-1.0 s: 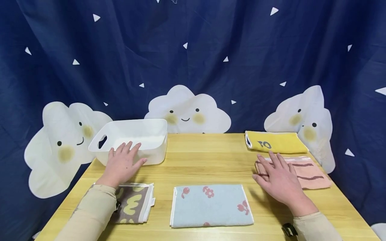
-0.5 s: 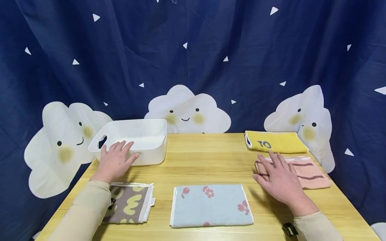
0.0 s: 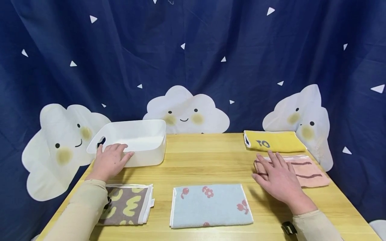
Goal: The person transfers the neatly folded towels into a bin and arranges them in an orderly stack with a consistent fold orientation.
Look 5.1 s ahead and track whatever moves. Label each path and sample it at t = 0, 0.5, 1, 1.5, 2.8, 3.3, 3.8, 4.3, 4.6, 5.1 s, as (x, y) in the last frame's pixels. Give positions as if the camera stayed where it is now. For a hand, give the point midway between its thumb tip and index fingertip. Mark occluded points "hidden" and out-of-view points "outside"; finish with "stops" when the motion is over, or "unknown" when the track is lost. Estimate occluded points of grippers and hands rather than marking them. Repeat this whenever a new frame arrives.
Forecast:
white plastic bin: (128, 141) (128, 142) (128, 141) (132, 142) (152, 141) (156, 141) (162, 142) (168, 140) (173, 141) (179, 141)
left hand: (127, 149) (127, 156) (126, 157) (131, 157) (153, 156) (157, 157) (163, 156) (170, 155) (175, 155) (182, 154)

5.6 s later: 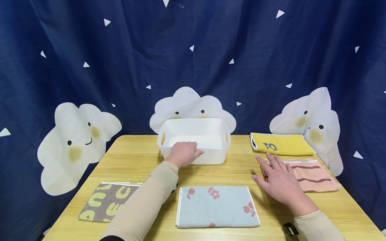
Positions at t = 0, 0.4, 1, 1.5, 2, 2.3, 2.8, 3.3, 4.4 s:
white plastic bin: (194, 141) (201, 140) (208, 139) (212, 137) stops
left hand: (197, 153) (204, 153) (212, 150) (215, 149) (215, 146) (202, 151) (181, 180) (181, 198) (183, 208)

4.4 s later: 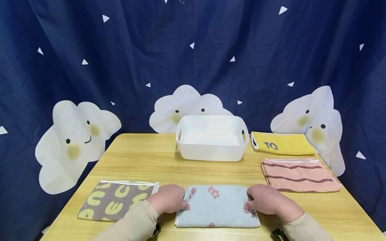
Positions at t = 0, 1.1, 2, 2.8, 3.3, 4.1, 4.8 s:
light blue floral towel: (217, 206) (216, 205) (213, 182) (214, 161) (213, 149) (210, 133) (211, 127)
left hand: (183, 208) (179, 205) (179, 178) (180, 157) (180, 145) (178, 130) (182, 122)
right hand: (248, 207) (247, 204) (245, 183) (246, 163) (245, 151) (240, 135) (237, 126)

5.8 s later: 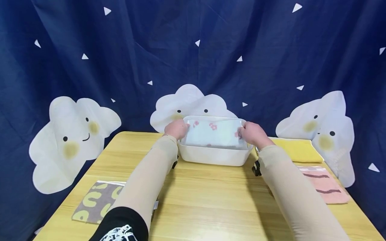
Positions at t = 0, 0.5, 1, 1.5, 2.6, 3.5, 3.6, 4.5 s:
light blue floral towel: (213, 133) (214, 142) stops
brown towel with yellow letters: (107, 202) (107, 202) (107, 202) (107, 202) (107, 202) (107, 202) (107, 202) (119, 206)
left hand: (185, 127) (187, 127) (187, 128) (186, 129) (176, 146) (142, 173) (139, 177) (130, 199)
right hand: (240, 131) (240, 131) (241, 131) (251, 128) (250, 134) stops

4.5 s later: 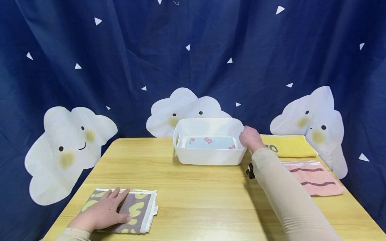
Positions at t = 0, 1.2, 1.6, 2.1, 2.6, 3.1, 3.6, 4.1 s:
brown towel with yellow letters: (118, 211) (129, 206) (135, 203) (146, 201) (161, 197) (171, 195) (182, 194) (193, 194)
left hand: (129, 204) (141, 199) (147, 197) (156, 195) (171, 192) (182, 190) (191, 189) (203, 188)

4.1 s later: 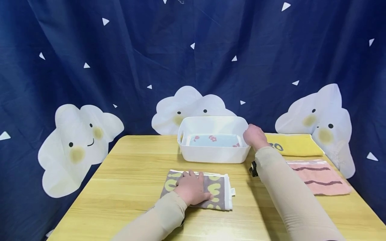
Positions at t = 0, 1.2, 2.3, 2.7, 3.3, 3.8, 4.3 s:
brown towel with yellow letters: (197, 190) (212, 188) stops
left hand: (207, 185) (221, 183) (188, 169) (180, 176) (178, 187) (179, 190) (179, 191)
right hand: (249, 133) (249, 132) (248, 166) (243, 179) (242, 185) (241, 189) (241, 189)

